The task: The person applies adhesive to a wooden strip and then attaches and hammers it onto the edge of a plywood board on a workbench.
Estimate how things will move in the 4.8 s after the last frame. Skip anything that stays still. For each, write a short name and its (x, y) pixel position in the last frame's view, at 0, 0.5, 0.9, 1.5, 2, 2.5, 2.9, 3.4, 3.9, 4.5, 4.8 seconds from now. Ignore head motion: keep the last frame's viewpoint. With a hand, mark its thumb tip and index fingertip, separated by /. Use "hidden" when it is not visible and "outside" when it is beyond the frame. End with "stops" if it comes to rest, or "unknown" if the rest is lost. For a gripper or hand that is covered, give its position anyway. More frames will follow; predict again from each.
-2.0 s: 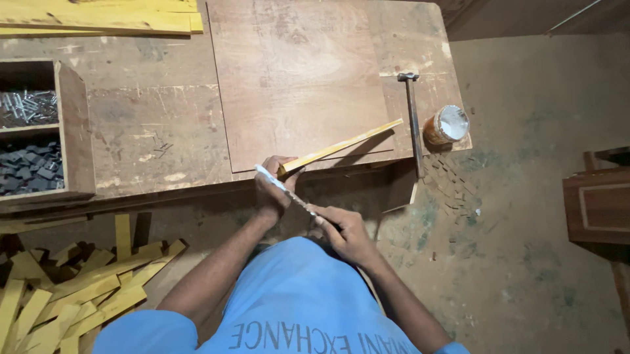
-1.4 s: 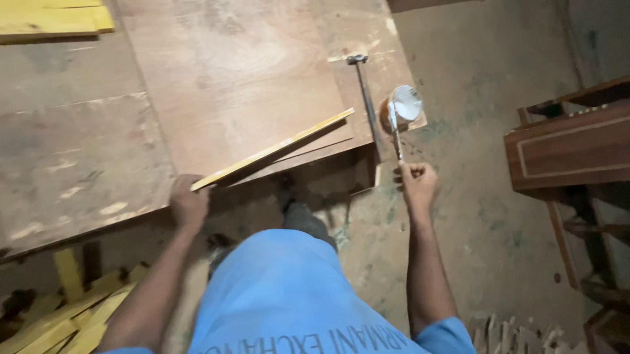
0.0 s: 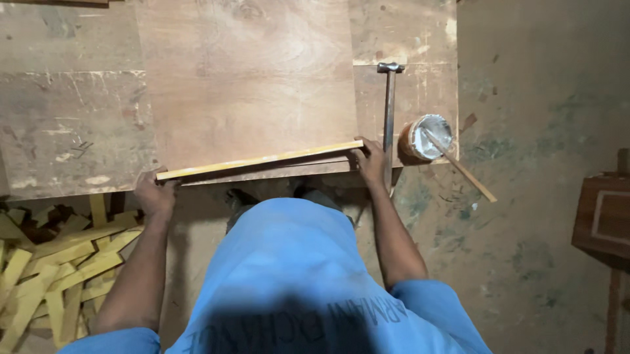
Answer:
glue-coated yellow wooden strip: (261, 160) (263, 175) (259, 163) (259, 162) (258, 163) (259, 163) (259, 161) (259, 162) (256, 166) stops
square plywood board: (249, 71) (249, 71) (249, 71) (249, 71) (249, 71) (249, 71) (246, 58) (248, 61) (244, 65) stops
left hand: (174, 179)/(164, 169) (175, 188)/(167, 181) (165, 177)/(162, 167) (172, 173)/(159, 160) (171, 176)/(164, 167) (171, 176)/(164, 165) (161, 174)/(160, 159) (140, 159)/(145, 155) (147, 158)/(145, 155) (150, 161)/(147, 160) (160, 178)/(151, 154)
right hand: (356, 152)/(358, 138) (356, 169)/(358, 160) (355, 159)/(355, 151) (355, 159)/(355, 149) (355, 159)/(355, 150) (357, 161)/(355, 150) (357, 160)/(358, 145) (367, 138)/(359, 134) (364, 146)/(364, 138) (363, 150)/(363, 144) (359, 154)/(360, 140)

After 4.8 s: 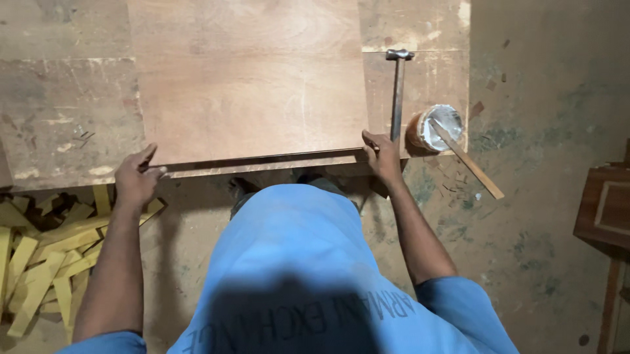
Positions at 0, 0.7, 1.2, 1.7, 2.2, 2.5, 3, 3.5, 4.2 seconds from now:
square plywood board: (247, 51) (252, 53) (254, 50) (250, 39) (262, 46) (262, 47) (260, 44) (255, 44) (251, 44)
left hand: (163, 170)/(153, 145) (159, 169)/(156, 152) (159, 169)/(157, 153) (157, 162)/(156, 148) (132, 134)/(126, 140) outside outside outside outside
right hand: (366, 145)/(367, 131) (359, 142)/(363, 149) (368, 127)/(371, 127) (367, 101)/(362, 122) (366, 99)/(362, 122) (366, 101)/(359, 124) (366, 101)/(360, 122) (365, 99)/(359, 120) (365, 97)/(361, 113)

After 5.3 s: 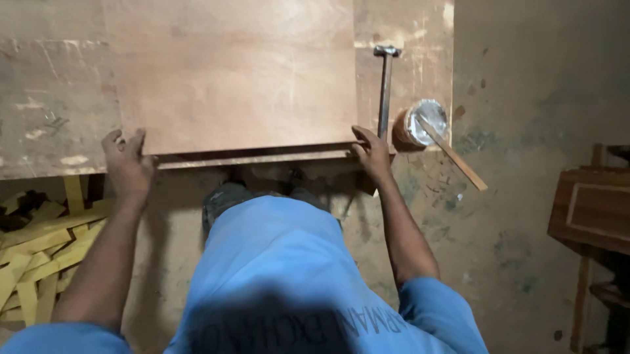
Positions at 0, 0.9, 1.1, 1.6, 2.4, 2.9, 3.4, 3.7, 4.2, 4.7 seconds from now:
square plywood board: (234, 47) (232, 57) (240, 48) (249, 34) (247, 46) (234, 80) stops
wooden-handled hammer: (383, 108) (383, 108) (383, 108) (383, 108) (383, 108) (383, 108) (385, 127) (372, 173) (372, 187) (369, 188)
small metal nail: hidden hidden hidden hidden (59, 109) (352, 137) (349, 140) stops
left hand: (154, 157)/(145, 132) (153, 158)/(140, 137) (152, 155)/(137, 132) (115, 146)/(105, 135) (69, 122)/(61, 114) (347, 134)/(352, 131) (347, 138)/(353, 136) stops
right hand: (355, 145)/(356, 128) (361, 148)/(352, 137) (359, 153)/(353, 136) (355, 135)/(362, 129) (361, 138)/(363, 137) (358, 138)/(362, 137) (376, 160)/(381, 151) (371, 212)/(373, 214) (375, 224)/(374, 227) (371, 224)/(372, 227)

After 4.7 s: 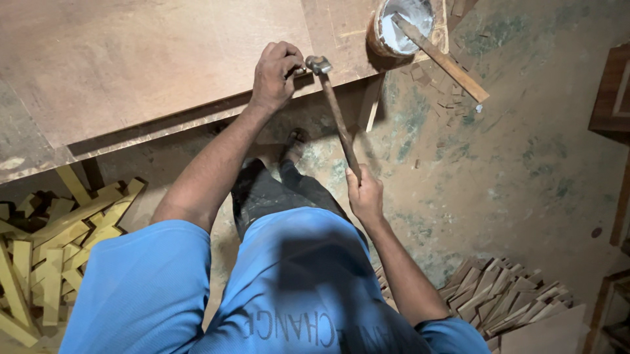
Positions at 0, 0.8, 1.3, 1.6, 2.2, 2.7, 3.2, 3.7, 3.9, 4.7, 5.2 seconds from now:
wooden-handled hammer: (341, 126) (342, 131) (355, 126) (343, 126) (341, 119) (338, 118) (337, 127) (339, 128) (340, 129) (341, 118) (352, 120)
left hand: (292, 68)/(299, 64) (294, 68)/(302, 63) (304, 75)/(310, 53) (300, 78)/(308, 55) (301, 76)/(306, 54) (298, 79)/(297, 54) (301, 76)/(300, 55) (301, 76)/(300, 55) (302, 76)/(304, 55) stops
right hand: (348, 169)/(352, 171) (349, 172)/(350, 170) (361, 160)/(353, 151) (351, 157)/(343, 147) (349, 155)/(342, 145) (347, 153)/(340, 144) (347, 159)/(340, 148) (347, 158)/(340, 148) (349, 158)/(341, 147) (354, 147)/(348, 136) (364, 160)/(370, 145)

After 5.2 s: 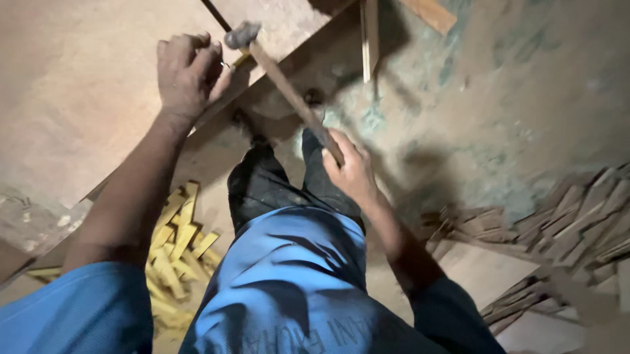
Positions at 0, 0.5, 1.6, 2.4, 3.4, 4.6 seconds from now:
wooden-handled hammer: (298, 104) (292, 118) (311, 125) (297, 103) (207, 157) (281, 145)
left hand: (228, 70)/(217, 50) (222, 78)/(206, 49) (220, 85)/(188, 31) (215, 93)/(201, 58) (5, 213)/outside (176, 99)/(173, 101)
right hand: (326, 149)/(329, 128) (314, 153)/(319, 146) (316, 153)/(323, 145) (309, 149)/(322, 140) (222, 188)/(233, 188) (300, 190)/(306, 190)

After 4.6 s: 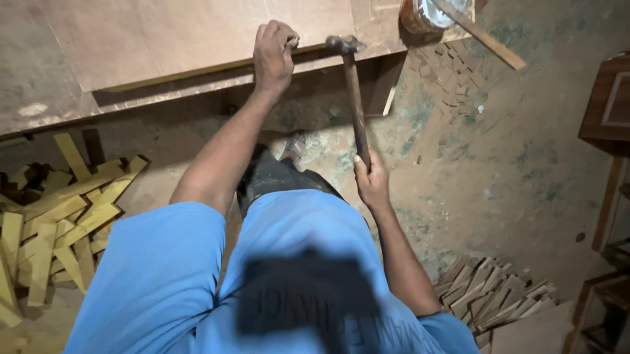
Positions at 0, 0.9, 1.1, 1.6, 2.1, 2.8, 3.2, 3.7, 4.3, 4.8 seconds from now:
wooden-handled hammer: (357, 113) (343, 99) (334, 97) (350, 111) (349, 109) (348, 107) (354, 101) (339, 104) (334, 92) (399, 153)
left hand: (294, 37)/(293, 37) (292, 42)/(295, 42) (293, 43)/(294, 43) (292, 55)/(288, 38) (266, 63)/(272, 41) (266, 60)/(274, 38) (267, 62)/(274, 38) (269, 61)/(275, 38) (266, 61)/(277, 39) (268, 66)/(279, 43)
right hand: (357, 157)/(357, 160) (345, 144)/(349, 139) (343, 145)/(347, 143) (354, 154)/(356, 153) (365, 123)/(374, 109) (363, 123)/(374, 111) (366, 119)/(377, 107) (358, 128)/(369, 121) (343, 140)/(346, 139) (363, 149)/(364, 142)

